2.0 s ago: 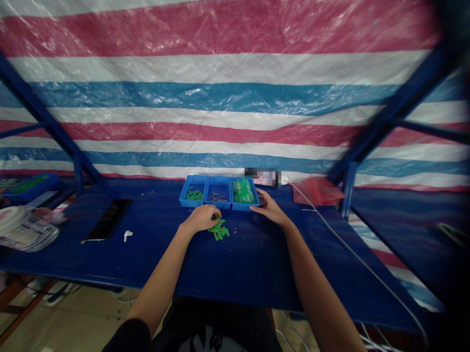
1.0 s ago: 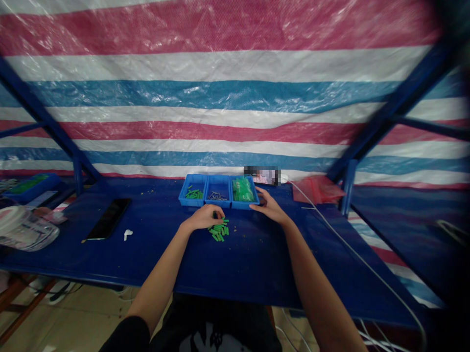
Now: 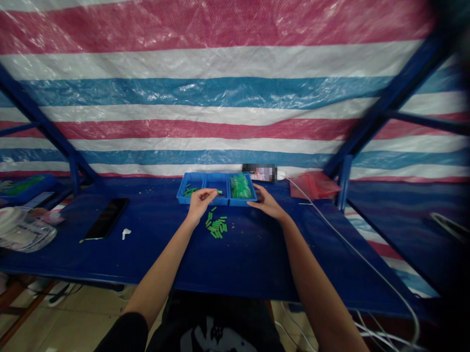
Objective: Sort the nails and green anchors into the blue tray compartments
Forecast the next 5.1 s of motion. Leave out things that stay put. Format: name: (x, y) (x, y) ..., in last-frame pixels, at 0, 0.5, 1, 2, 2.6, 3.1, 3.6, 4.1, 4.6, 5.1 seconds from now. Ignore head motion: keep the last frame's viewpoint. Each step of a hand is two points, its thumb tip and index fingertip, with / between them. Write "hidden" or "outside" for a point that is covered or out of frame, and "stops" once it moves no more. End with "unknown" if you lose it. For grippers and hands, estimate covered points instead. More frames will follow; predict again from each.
left hand: (218, 192)/(217, 191) (196, 185)/(192, 180) (220, 214)/(220, 210) (214, 210)/(218, 209) (216, 213)/(219, 210) (217, 213)/(220, 211) (218, 214)/(217, 213) (218, 213)/(218, 213) (221, 203)/(221, 203) (216, 197)/(217, 194)

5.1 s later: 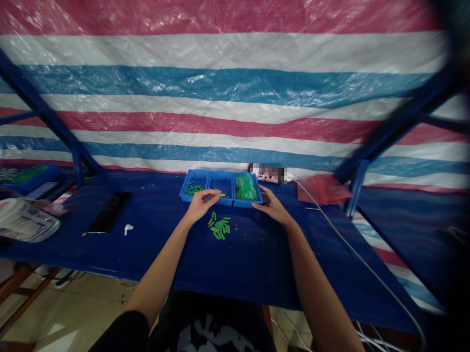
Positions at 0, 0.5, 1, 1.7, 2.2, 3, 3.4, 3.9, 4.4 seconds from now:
green wall anchor: (222, 195) (202, 184) hidden hidden hidden hidden hidden hidden hidden
green wall anchor: hidden hidden hidden hidden hidden (225, 196) (209, 183) hidden hidden
left hand: (220, 197)/(221, 194) (203, 186)/(202, 183) (212, 196)/(213, 192) (229, 219)/(230, 219) (228, 210)/(229, 208) (223, 196)/(227, 192) (206, 185)/(206, 182) (211, 190)/(211, 188) (221, 208)/(223, 205)

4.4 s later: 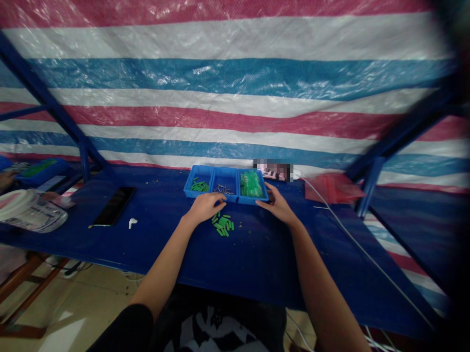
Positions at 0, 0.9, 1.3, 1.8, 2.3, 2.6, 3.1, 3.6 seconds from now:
left hand: (226, 204)/(228, 201) (226, 212)/(225, 210) (232, 221)/(231, 217) (229, 217)/(229, 217) (232, 205)/(231, 204) (227, 193)/(224, 192) (224, 189)/(225, 186) (219, 186)/(220, 183)

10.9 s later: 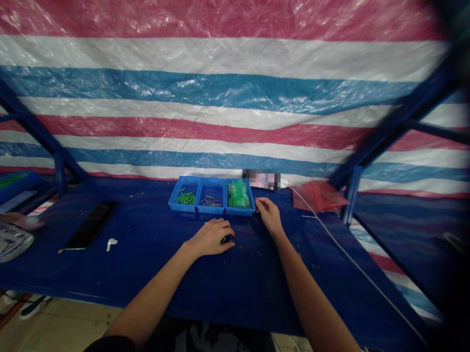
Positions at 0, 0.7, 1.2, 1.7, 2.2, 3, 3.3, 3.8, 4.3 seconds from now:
green wall anchor: hidden (227, 239) (228, 230) (210, 202) hidden hidden hidden hidden hidden
left hand: (235, 244)/(235, 237) (222, 243)/(223, 239) (225, 230)/(224, 230) (205, 204)/(206, 204) (194, 197)/(192, 198) (219, 238)/(222, 235) (216, 236)/(223, 233) (218, 234)/(224, 232) (221, 223)/(224, 225)

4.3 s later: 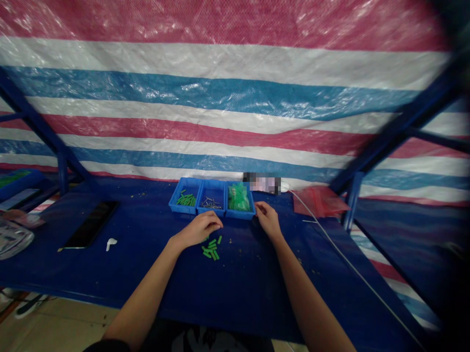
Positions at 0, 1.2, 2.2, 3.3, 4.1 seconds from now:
left hand: (220, 225)/(224, 228) (188, 193)/(188, 192) (224, 238)/(225, 236) (222, 233)/(225, 233) (211, 205)/(210, 202)

